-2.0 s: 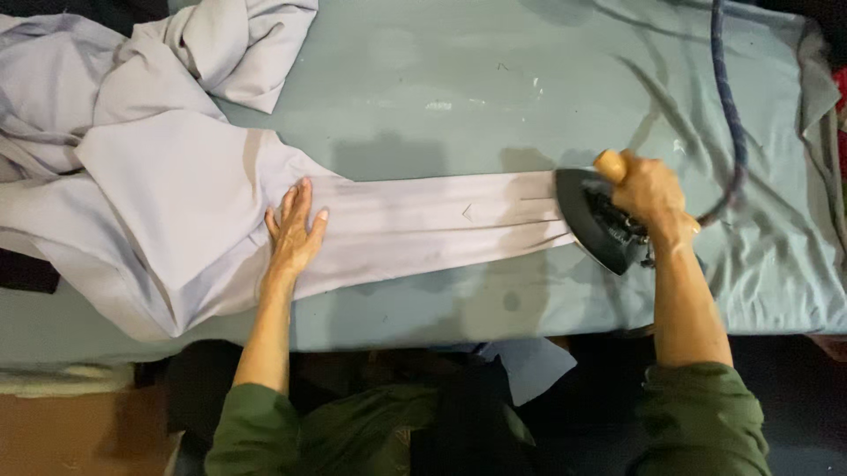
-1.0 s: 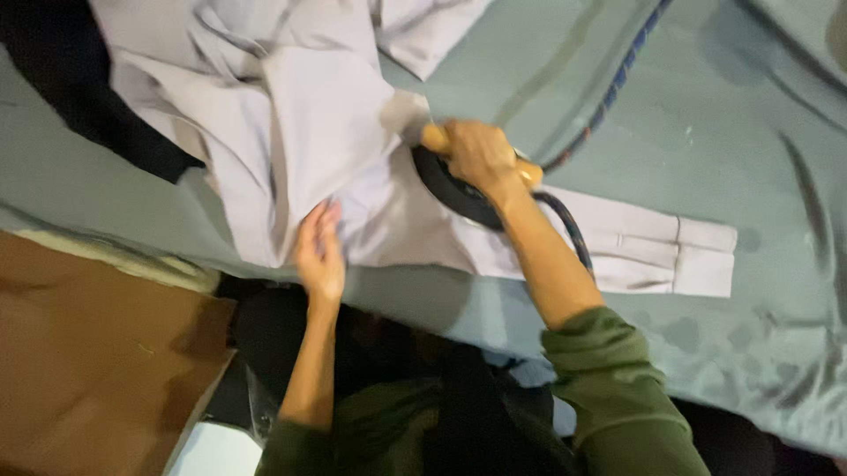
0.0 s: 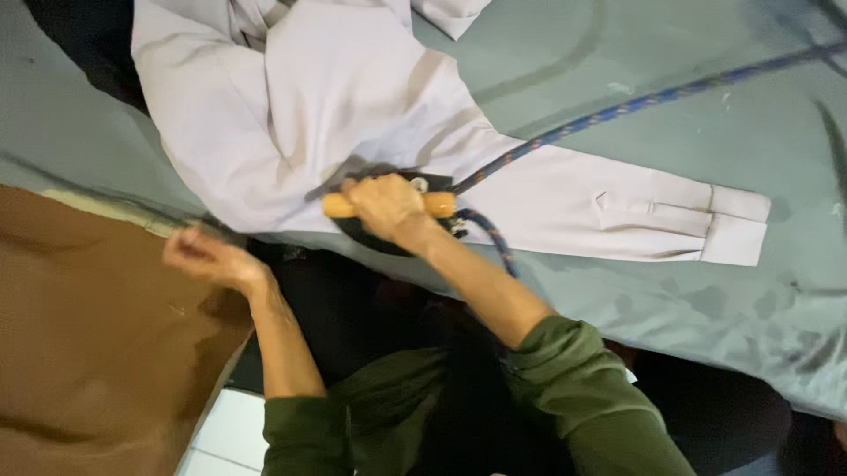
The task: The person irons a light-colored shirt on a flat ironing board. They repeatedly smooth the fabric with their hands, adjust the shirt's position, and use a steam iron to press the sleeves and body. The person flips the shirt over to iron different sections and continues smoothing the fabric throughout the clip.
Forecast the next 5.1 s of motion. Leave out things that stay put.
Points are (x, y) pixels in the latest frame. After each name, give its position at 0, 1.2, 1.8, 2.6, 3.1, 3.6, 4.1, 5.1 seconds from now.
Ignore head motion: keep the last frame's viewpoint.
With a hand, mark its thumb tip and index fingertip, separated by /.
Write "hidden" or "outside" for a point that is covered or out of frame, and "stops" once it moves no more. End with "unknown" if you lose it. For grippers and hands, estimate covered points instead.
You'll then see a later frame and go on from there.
black steam iron with wooden handle: (394, 212) (657, 265) (540, 248) (820, 292) (829, 288) (829, 288) (829, 288) (690, 270)
light-colored long-sleeved shirt: (344, 126) (329, 137) (323, 128) (345, 132) (348, 145) (389, 149) (378, 145) (374, 139)
left hand: (187, 236)/(189, 234) (435, 156)/(428, 119) (435, 146)/(433, 117) (432, 155)/(431, 116) (512, 140)/(506, 111) (663, 209)/(674, 202) (657, 224)/(658, 218) (633, 197)/(643, 186)
right hand: (368, 207)/(358, 193) (658, 261)/(643, 232) (532, 237)/(516, 216) (837, 246)/outside (731, 217)/(736, 211) (734, 236)/(733, 219) (693, 238)/(697, 231) (710, 244)/(723, 221)

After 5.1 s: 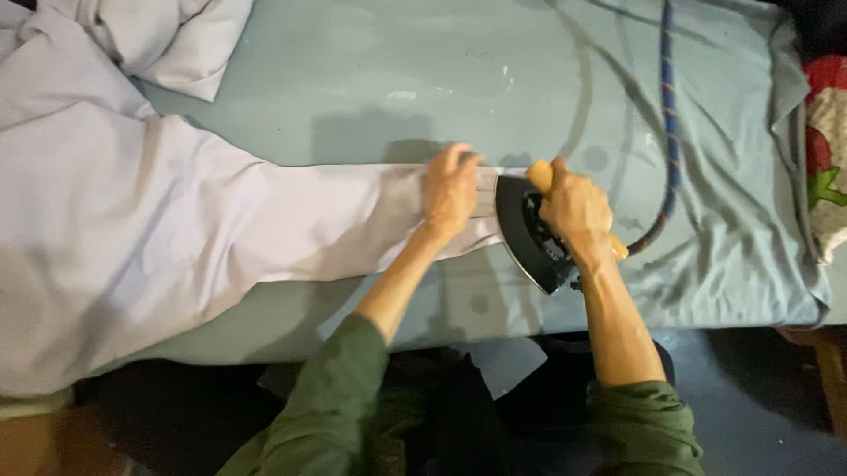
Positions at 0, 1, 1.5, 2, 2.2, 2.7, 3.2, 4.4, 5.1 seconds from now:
black steam iron with wooden handle: (545, 230) (544, 196) (524, 217) (400, 236) (344, 266) (567, 216) (663, 319) stops
light-colored long-sleeved shirt: (159, 218) (116, 219) (120, 220) (122, 222) (127, 213) (111, 221) (110, 219) (157, 313) (186, 255)
left hand: (473, 176)/(477, 163) (236, 220)/(217, 190) (237, 218)/(218, 190) (239, 214)/(224, 186) (233, 213)/(222, 188) (230, 215)/(217, 184) (183, 317)/(164, 290) unknown
right hand: (555, 199)/(558, 172) (566, 155)/(571, 132) (550, 175)/(549, 149) (450, 180)/(449, 159) (393, 206)/(387, 182) (584, 176)/(592, 144) (515, 237)/(506, 215) (595, 184)/(584, 175) (619, 207)/(620, 192)

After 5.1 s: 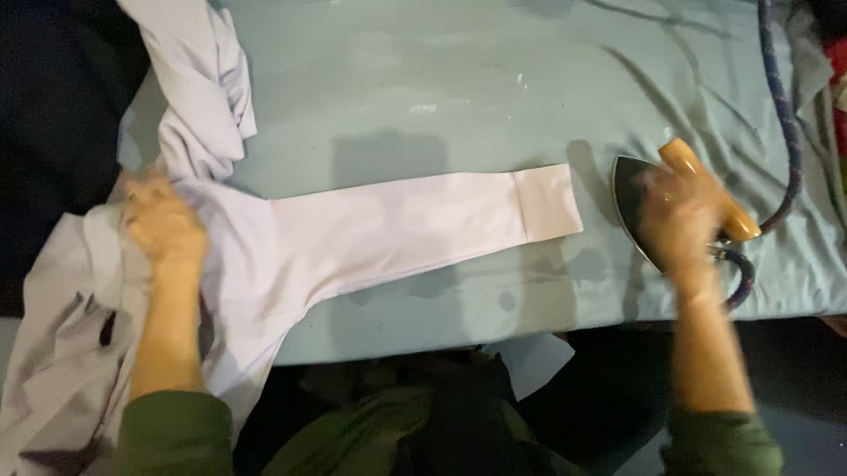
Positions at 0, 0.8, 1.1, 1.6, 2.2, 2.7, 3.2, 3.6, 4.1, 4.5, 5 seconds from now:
black steam iron with wooden handle: (672, 212) (545, 225) (533, 226) (501, 213) (379, 266) (544, 202) (555, 237) (549, 208) (531, 212) (639, 202) (677, 205)
light-colored long-sleeved shirt: (225, 271) (210, 283) (211, 283) (190, 288) (186, 300) (187, 289) (191, 290) (190, 288) (188, 288) (193, 285) (202, 287)
left hand: (177, 185)/(139, 171) (374, 274)/(336, 228) (373, 268)/(326, 221) (295, 248)/(234, 215) (279, 243)/(217, 214) (273, 246)/(211, 217) (277, 250)/(215, 219) (279, 250)/(218, 218) (282, 252)/(222, 218) (285, 254)/(227, 214) (307, 316)/(304, 294)
right hand: (643, 200)/(643, 185) (565, 195)/(569, 172) (551, 192)/(552, 171) (509, 188)/(510, 165) (371, 249)/(360, 231) (549, 182)/(553, 159) (573, 209)/(574, 188) (565, 180)/(563, 159) (547, 183)/(537, 161) (661, 168)/(665, 151) (555, 169)/(564, 164)

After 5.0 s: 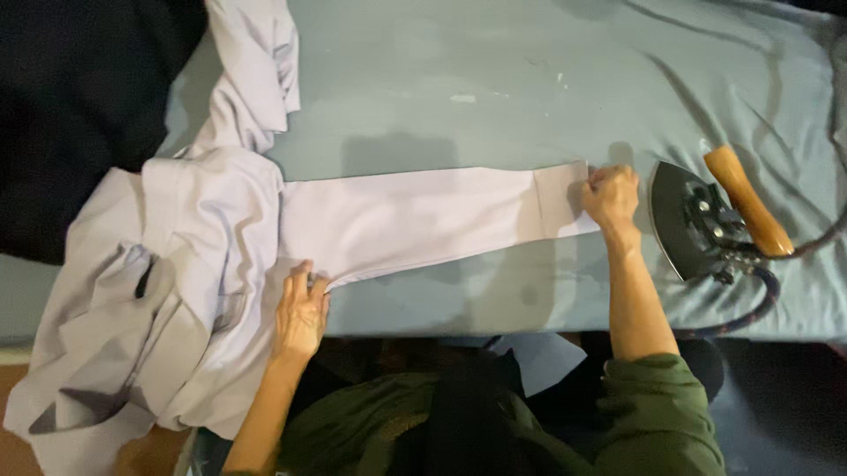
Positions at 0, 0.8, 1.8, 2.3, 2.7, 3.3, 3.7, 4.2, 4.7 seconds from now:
black steam iron with wooden handle: (708, 221) (707, 223) (576, 213) (439, 175) (433, 170) (413, 163) (377, 148) (377, 146) (421, 160)
light-colored long-sleeved shirt: (232, 258) (329, 235) (350, 234) (345, 236) (339, 236) (335, 235) (331, 236) (325, 237) (333, 232)
left hand: (329, 296)/(328, 275) (479, 234)/(473, 214) (387, 141)/(373, 138) (355, 147)/(344, 132) (333, 141)/(321, 130) (310, 127)/(302, 115) (297, 115)/(285, 108) (279, 105)/(275, 98) (268, 105)/(265, 98)
right hand: (586, 175)/(595, 171) (715, 203)/(735, 176) (584, 209)/(572, 174) (437, 154)/(428, 136) (427, 160)/(416, 138) (400, 152)/(385, 132) (368, 140)/(357, 119) (367, 133)/(357, 116) (421, 149)/(410, 125)

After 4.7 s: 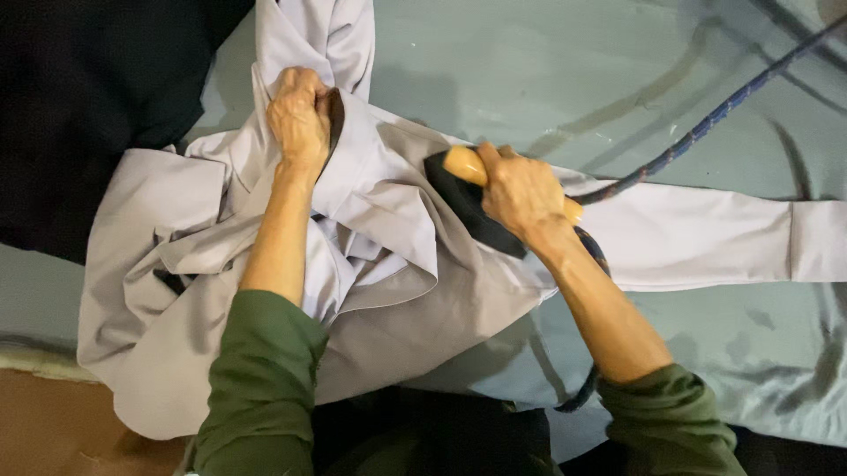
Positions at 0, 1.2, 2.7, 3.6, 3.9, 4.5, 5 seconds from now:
black steam iron with wooden handle: (492, 198) (552, 312) (640, 292) (505, 185) (644, 222) (774, 328) (830, 377)
light-colored long-sleeved shirt: (364, 245) (346, 245) (357, 246) (366, 238) (363, 232) (361, 222) (417, 304)
left hand: (316, 93)/(315, 86) (444, 347)/(437, 309) (456, 288)/(455, 254) (364, 173)/(356, 128) (360, 173)/(352, 127) (356, 137)/(322, 111) (596, 433)/(601, 407)
right hand: (492, 183)/(484, 154) (539, 292)/(516, 271) (633, 248)/(628, 224) (497, 150)/(498, 128) (637, 187)/(646, 161) (778, 294)/(789, 270) (513, 192)/(503, 169)

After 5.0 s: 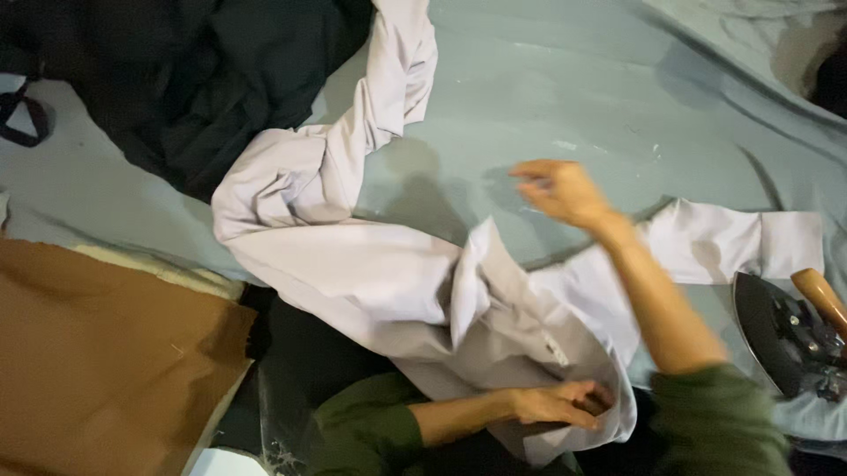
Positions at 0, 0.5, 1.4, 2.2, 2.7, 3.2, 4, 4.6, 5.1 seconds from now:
light-colored long-sleeved shirt: (443, 291) (422, 254) (438, 259) (433, 244) (277, 18) (358, 202) (362, 172) (362, 194) (349, 204)
left hand: (605, 427)/(612, 409) (515, 396)/(505, 385) (361, 297)/(336, 244) (365, 187)/(368, 166) (321, 335)/(332, 310) (233, 245)/(227, 217) (331, 169)/(317, 174) (348, 285)/(334, 284) (353, 283)/(339, 275)
right hand: (528, 192)/(521, 176) (449, 111)/(461, 93) (781, 274)/(811, 253) (778, 248)/(777, 238) unknown

